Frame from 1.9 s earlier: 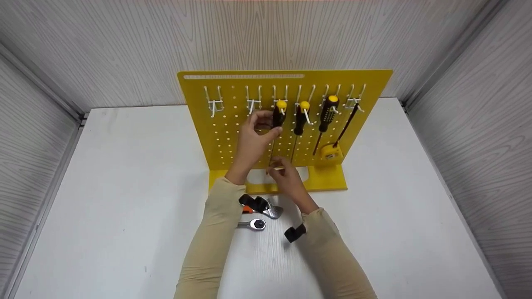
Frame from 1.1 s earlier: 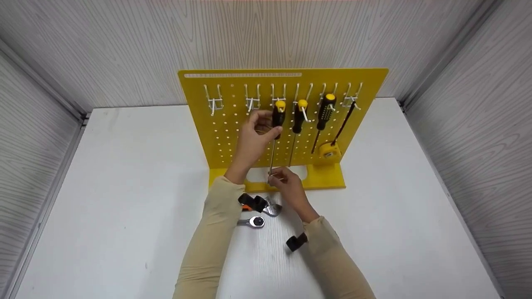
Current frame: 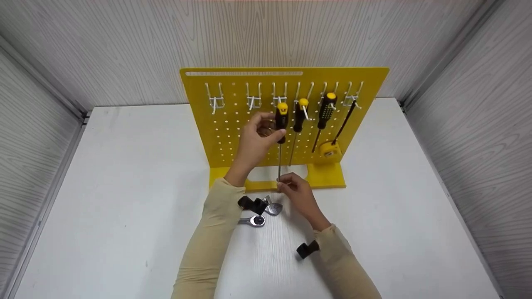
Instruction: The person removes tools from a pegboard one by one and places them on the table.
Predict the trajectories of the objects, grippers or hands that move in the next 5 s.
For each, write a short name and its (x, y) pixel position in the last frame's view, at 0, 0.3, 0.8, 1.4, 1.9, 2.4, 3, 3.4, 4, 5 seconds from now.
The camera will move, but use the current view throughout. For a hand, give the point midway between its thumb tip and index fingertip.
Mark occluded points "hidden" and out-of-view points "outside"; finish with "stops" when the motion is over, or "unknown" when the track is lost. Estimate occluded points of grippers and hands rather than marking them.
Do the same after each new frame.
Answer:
black and yellow flathead screwdriver: (281, 142) (282, 145) (286, 150) (275, 157) (253, 171) (237, 190) (228, 213) (230, 223) (235, 235) (238, 239)
left hand: (278, 121) (279, 124) (282, 129) (267, 139) (235, 156) (213, 180) (202, 208) (201, 223) (205, 235) (207, 238)
right hand: (275, 179) (277, 183) (280, 186) (281, 192) (279, 201) (276, 207) (274, 215) (277, 222) (279, 229) (281, 232)

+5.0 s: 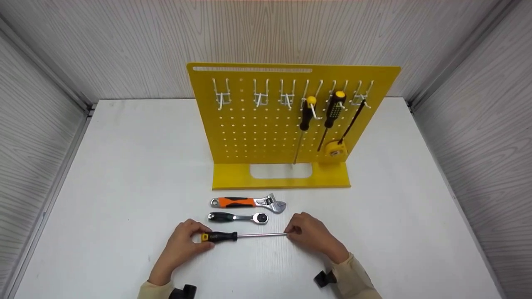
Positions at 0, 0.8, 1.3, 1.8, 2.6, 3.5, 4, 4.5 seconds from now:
left hand: (210, 234) (210, 234) (208, 233) (205, 226) (209, 195) (256, 154) (281, 138) (295, 121)
right hand: (284, 230) (284, 230) (285, 229) (292, 216) (310, 184) (307, 165) (302, 158) (294, 155)

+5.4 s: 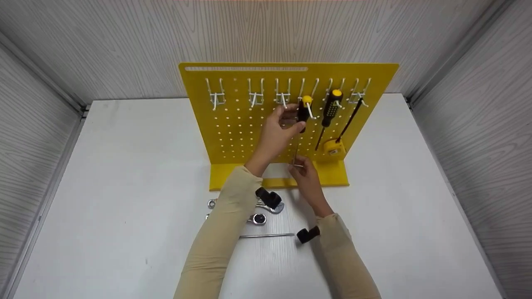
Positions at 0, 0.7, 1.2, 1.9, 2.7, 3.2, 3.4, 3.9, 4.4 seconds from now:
black and yellow Phillips screwdriver: (301, 131) (300, 136) (304, 138) (309, 143) (309, 146) (310, 150) (309, 152) (310, 154) (313, 156)
left hand: (299, 112) (299, 118) (303, 121) (307, 125) (307, 128) (306, 132) stops
right hand: (287, 159) (285, 174) (290, 176) (296, 180) (296, 185) (296, 192) (296, 196) (298, 200) (301, 205)

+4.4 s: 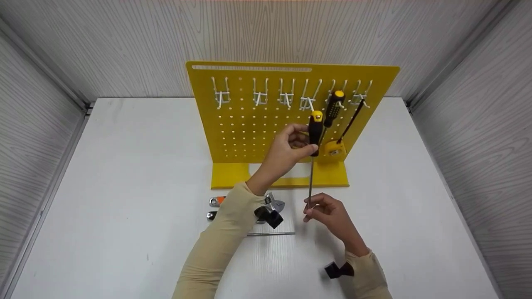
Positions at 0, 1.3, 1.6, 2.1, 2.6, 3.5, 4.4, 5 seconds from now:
black and yellow Phillips screwdriver: (314, 155) (314, 155) (316, 155) (316, 156) (319, 158) (321, 160) (327, 171) (322, 182)
left hand: (310, 136) (310, 136) (311, 134) (311, 135) (314, 137) (312, 137) (305, 156) (297, 173)
right hand: (302, 204) (305, 203) (306, 204) (307, 206) (311, 210) (325, 205) (357, 195) (362, 189)

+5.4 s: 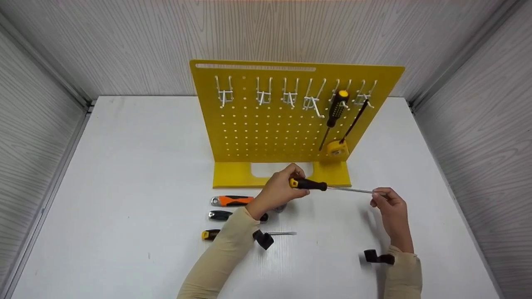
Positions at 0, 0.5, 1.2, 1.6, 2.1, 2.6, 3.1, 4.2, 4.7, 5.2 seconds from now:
black and yellow Phillips screwdriver: (328, 188) (333, 194) (331, 198) stops
left hand: (304, 182) (305, 190) (305, 193) (304, 193) (302, 196) (303, 197) (302, 198) (298, 186) (302, 167) (306, 151)
right hand: (368, 188) (370, 193) (368, 195) (367, 197) (365, 198) (365, 199) (364, 197) (373, 191) (377, 184) (368, 171)

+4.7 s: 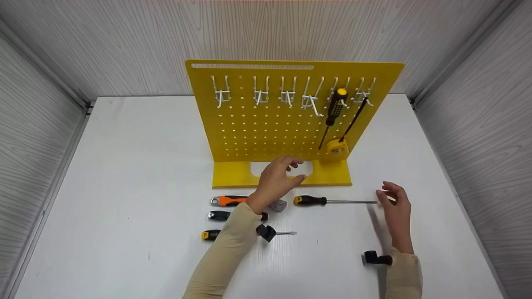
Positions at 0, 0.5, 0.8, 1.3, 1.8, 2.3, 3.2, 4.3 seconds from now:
left hand: (301, 167) (305, 150) (310, 140) (317, 130) (323, 120) (324, 114) (329, 114) (331, 121)
right hand: (377, 182) (368, 169) (355, 163) (330, 155) (321, 139) (322, 137) (316, 149) (319, 156)

